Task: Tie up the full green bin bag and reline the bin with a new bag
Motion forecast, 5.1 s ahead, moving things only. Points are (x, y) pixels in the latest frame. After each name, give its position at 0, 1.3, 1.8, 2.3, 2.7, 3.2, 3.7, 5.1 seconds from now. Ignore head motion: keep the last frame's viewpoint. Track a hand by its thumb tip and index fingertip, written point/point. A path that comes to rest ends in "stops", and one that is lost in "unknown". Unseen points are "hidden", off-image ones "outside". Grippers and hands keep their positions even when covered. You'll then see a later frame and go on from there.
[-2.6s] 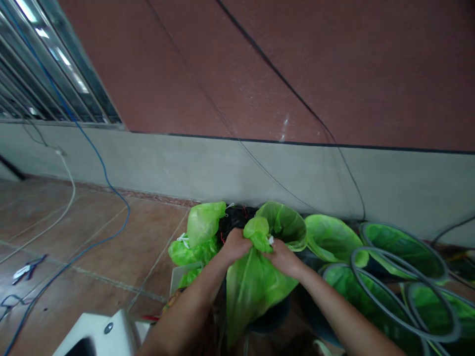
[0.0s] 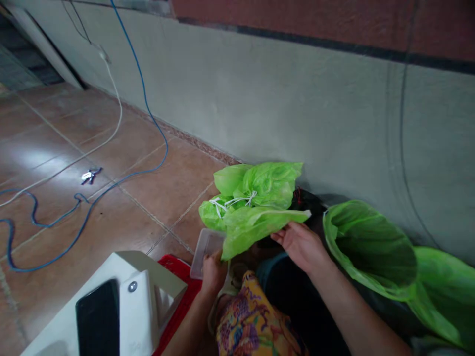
empty green bin bag: (254, 226) outside outside outside (310, 348) (386, 334) (340, 298) outside
left hand: (224, 260)/(229, 256) outside unknown

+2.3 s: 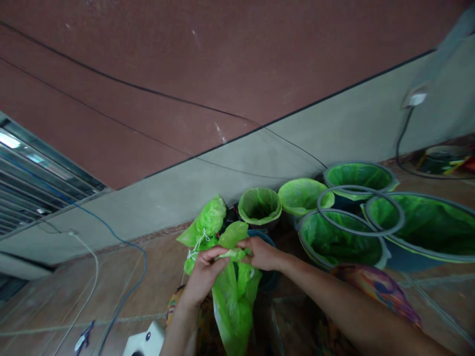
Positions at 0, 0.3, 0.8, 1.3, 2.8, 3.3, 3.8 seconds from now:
empty green bin bag: (235, 289) (228, 269) (235, 237) (231, 241) (239, 245) (234, 216) (253, 262)
left hand: (228, 259)/(231, 256) (188, 255)/(191, 250) (171, 264)/(174, 258) (187, 277)/(196, 265) unknown
right hand: (239, 260)/(236, 257) (261, 233)/(256, 231) (286, 207)/(279, 201) (290, 237)/(286, 239) (294, 212)/(287, 207) (300, 207)/(294, 196) (305, 257)/(297, 258)

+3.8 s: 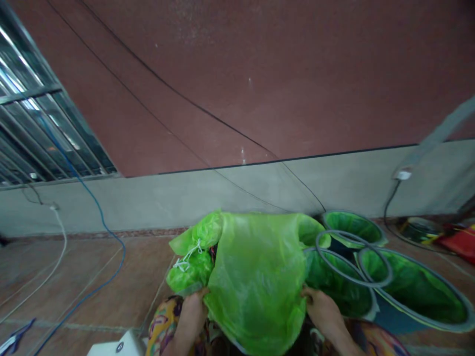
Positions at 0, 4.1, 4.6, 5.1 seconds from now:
empty green bin bag: (257, 279) (238, 281) (244, 278) (243, 276)
left hand: (198, 300)/(214, 288) (217, 272)/(220, 271) (211, 268)/(213, 267) (235, 256)/(237, 259)
right hand: (309, 285)/(300, 285) (251, 272)/(251, 277) (269, 257)/(269, 263) (258, 259)/(257, 262)

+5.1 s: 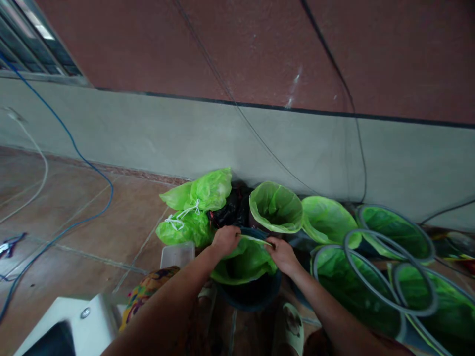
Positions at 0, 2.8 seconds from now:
empty green bin bag: (244, 261) (253, 272)
left hand: (239, 237)/(240, 239) (227, 237)/(227, 238)

